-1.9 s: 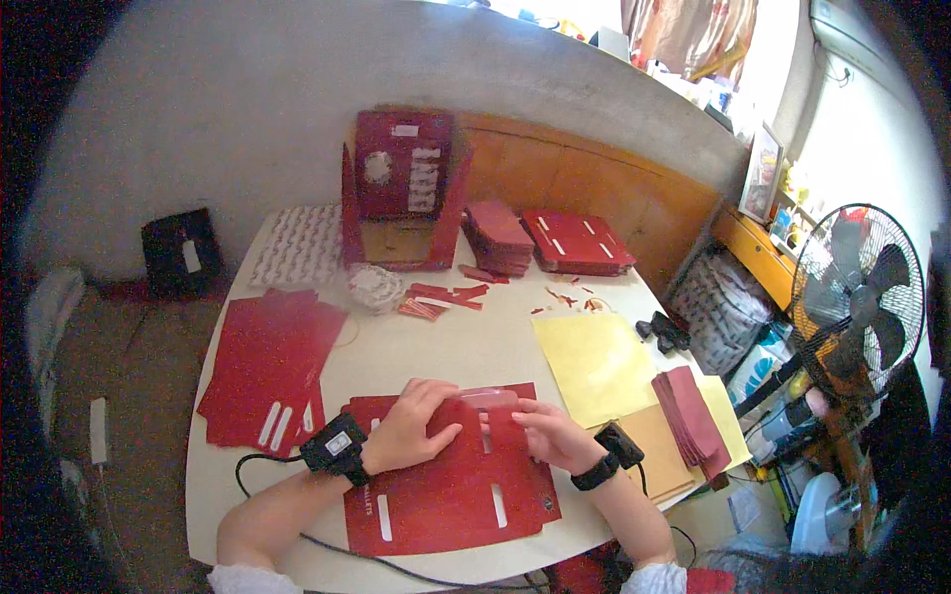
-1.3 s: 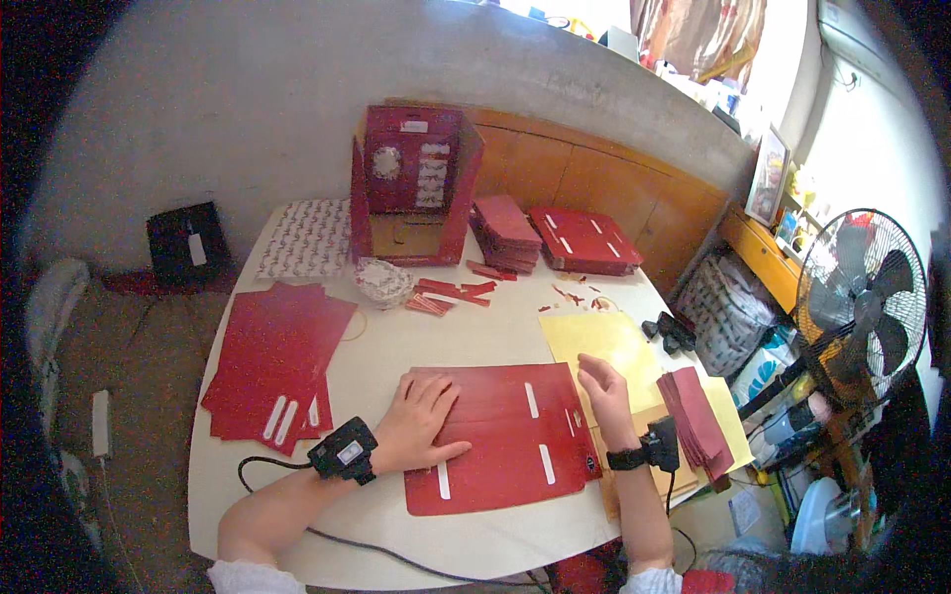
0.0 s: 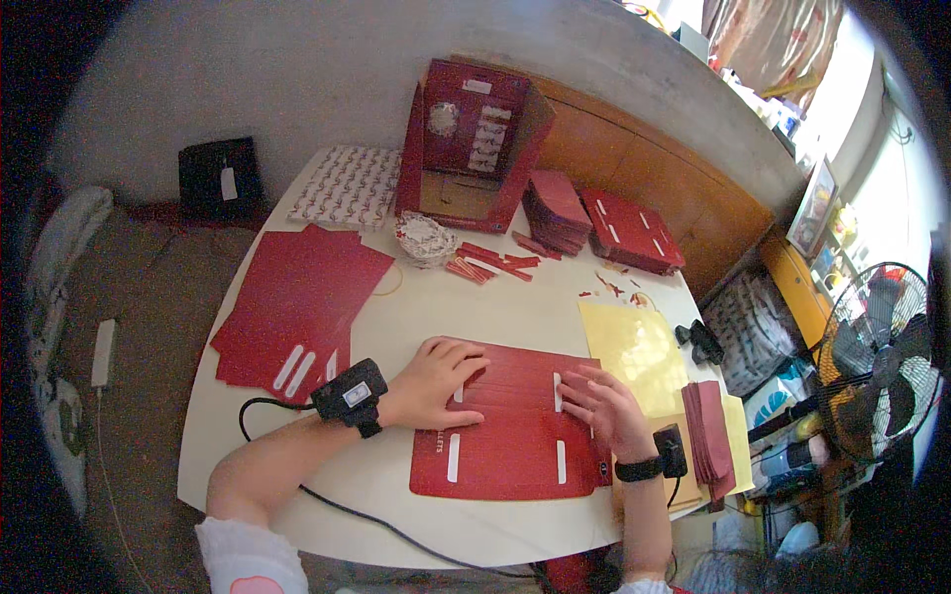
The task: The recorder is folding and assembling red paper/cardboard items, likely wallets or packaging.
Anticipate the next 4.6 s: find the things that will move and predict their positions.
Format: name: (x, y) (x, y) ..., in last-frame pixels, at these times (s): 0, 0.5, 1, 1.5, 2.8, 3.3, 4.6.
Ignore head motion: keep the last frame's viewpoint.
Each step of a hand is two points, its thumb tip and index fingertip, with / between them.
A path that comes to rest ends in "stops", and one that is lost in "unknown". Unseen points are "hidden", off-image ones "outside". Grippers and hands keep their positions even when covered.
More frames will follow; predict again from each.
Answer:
red cardboard wallet packaging with fold-up flaps: (508, 422) (509, 424) (509, 424) (508, 424) (504, 444) (500, 409) (495, 442)
right hand: (591, 380)/(579, 367) (591, 380)/(575, 369) (591, 378)/(576, 367) (579, 386)/(571, 361) (528, 480)/(522, 437) (508, 466)/(513, 401) (523, 419)/(525, 405)

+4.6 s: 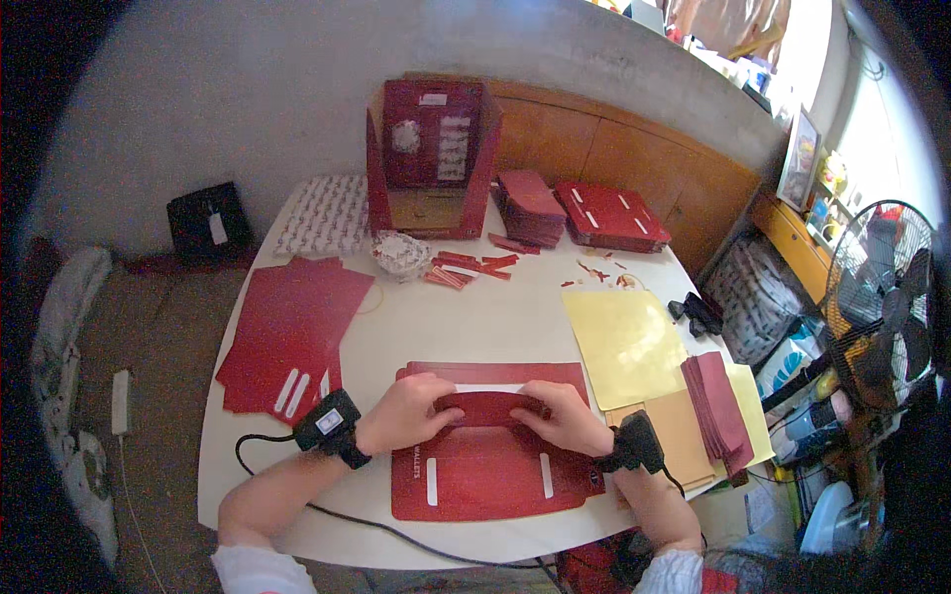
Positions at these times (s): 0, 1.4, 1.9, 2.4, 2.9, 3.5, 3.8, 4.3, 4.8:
red cardboard wallet packaging with fold-up flaps: (490, 441) (490, 452) (472, 427) (479, 428) (483, 432) (486, 453) stops
left hand: (456, 413)/(456, 394) (480, 506)/(477, 438) (447, 465)/(462, 413) (470, 481)/(467, 418) (466, 464)/(456, 413) (458, 415)/(457, 404) (457, 418)/(454, 405) (442, 428)/(445, 416) (443, 419)/(448, 408)
right hand: (515, 416)/(517, 401) (498, 480)/(494, 417) (505, 459)/(500, 405) (492, 469)/(488, 409) (511, 441)/(512, 410) (515, 417)/(515, 405) (513, 419)/(514, 408) (510, 424)/(511, 414) (509, 422)/(504, 407)

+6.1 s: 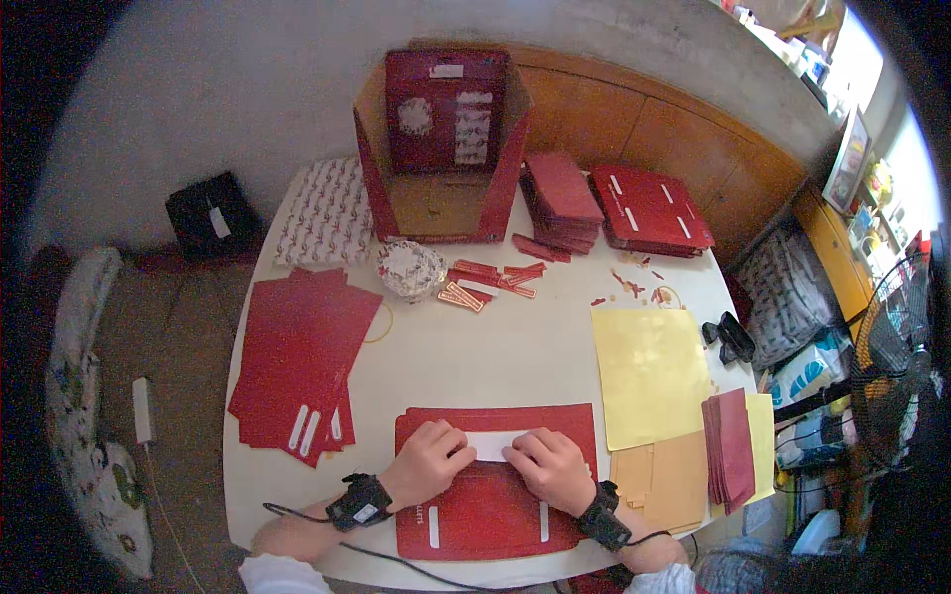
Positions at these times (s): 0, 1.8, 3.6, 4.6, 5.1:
red cardboard wallet packaging with fold-up flaps: (495, 480) (495, 477) (496, 475) (493, 464) (495, 456)
left hand: (459, 463)/(465, 453) (466, 450)/(475, 437) (477, 500)/(477, 436) (477, 523)/(487, 466) (461, 493)/(483, 470)
right hand: (520, 461)/(509, 450) (530, 442)/(530, 436) (514, 473)/(524, 445) (529, 484)/(528, 447) (542, 481)/(538, 456)

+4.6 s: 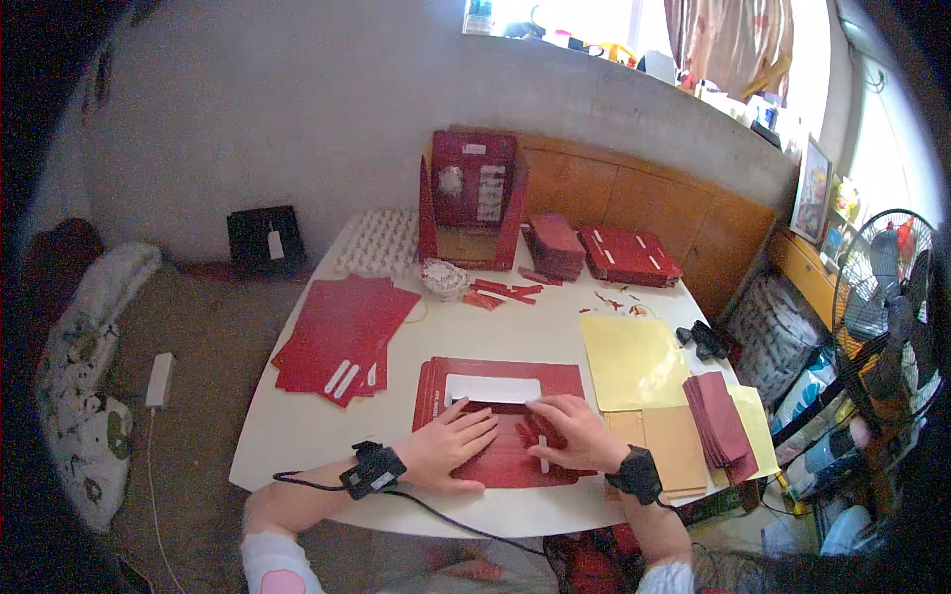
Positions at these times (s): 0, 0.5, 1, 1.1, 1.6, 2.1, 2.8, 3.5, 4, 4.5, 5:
red cardboard wallet packaging with fold-up flaps: (501, 423) (503, 418) (492, 421) (493, 415) (485, 430) (487, 432) (484, 450) (498, 442) (498, 442) (498, 440) (499, 426)
left hand: (483, 488)/(495, 428) (470, 458)/(492, 432) (435, 430)/(477, 427) (443, 423)/(473, 409) (466, 440)/(465, 394) (449, 408)/(458, 376) (486, 440)/(483, 392) (504, 436)/(508, 386) (502, 432)/(515, 395) (505, 459)/(499, 434) (499, 456)/(507, 410)
right hand: (533, 446)/(531, 405) (544, 443)/(539, 416) (549, 432)/(553, 389) (549, 436)/(556, 392) (549, 426)/(546, 402) (549, 430)/(553, 414) (571, 388)/(561, 379) (566, 381)/(561, 370) (544, 432)/(541, 410) (548, 464)/(530, 435) (520, 449)/(518, 412)

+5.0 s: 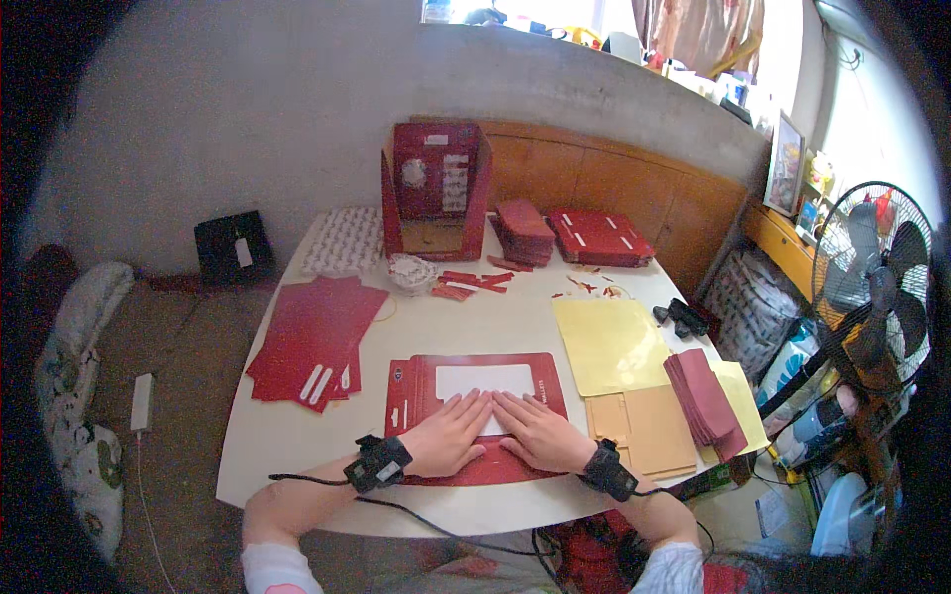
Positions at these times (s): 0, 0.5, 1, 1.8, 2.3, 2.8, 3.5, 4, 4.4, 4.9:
red cardboard wallet packaging with fold-up flaps: (478, 419) (477, 419) (471, 436) (475, 439) (471, 441) stops
left hand: (482, 449)/(485, 403) (472, 448)/(472, 405) (466, 399)/(467, 381) (484, 450)/(492, 405) (473, 452)/(476, 409) (466, 424)/(468, 410) (468, 403)/(471, 389) (469, 401)/(475, 389) (467, 401)/(478, 389) (481, 443)/(482, 401)
right hand: (502, 441)/(496, 403) (510, 438)/(512, 400) (517, 405)/(518, 393) (515, 436)/(514, 421) (513, 435)/(520, 417) (517, 420)/(519, 410) (515, 406)/(512, 392) (511, 404)/(512, 392) (513, 407)/(510, 398) (509, 433)/(500, 411)

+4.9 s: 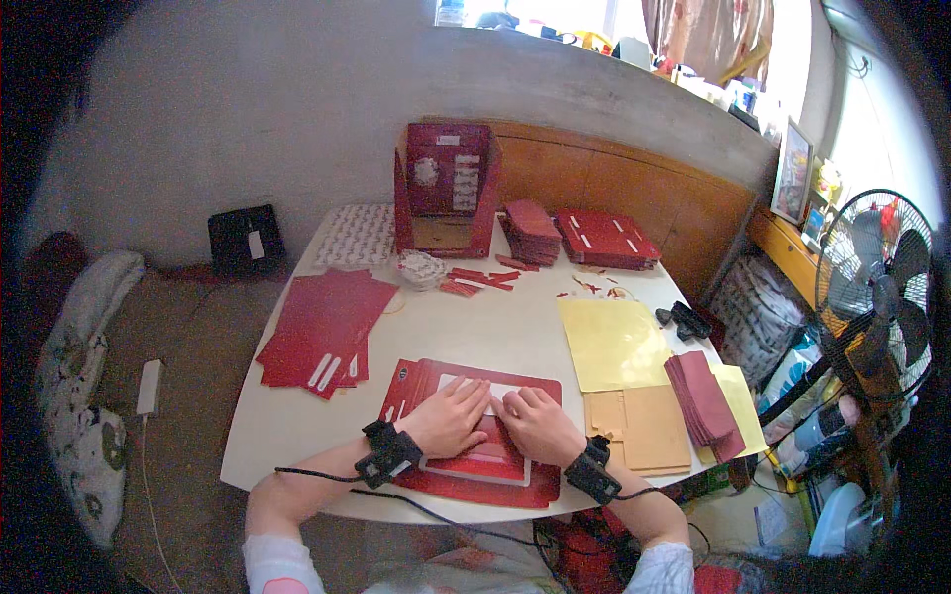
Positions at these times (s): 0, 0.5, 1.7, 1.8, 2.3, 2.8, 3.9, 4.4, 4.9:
left hand: (483, 435)/(486, 395) (469, 442)/(469, 393) (484, 472)/(491, 397) (484, 469)/(488, 396) (475, 455)/(479, 407) (466, 453)/(477, 409) (469, 454)/(480, 411) stops
right hand: (510, 426)/(502, 404) (522, 429)/(520, 409) (527, 402)/(521, 390) (530, 404)/(521, 393) (581, 384)/(564, 377) (555, 379)/(544, 376) (568, 375)/(554, 378) (580, 375)/(566, 376) (582, 372)/(568, 367)

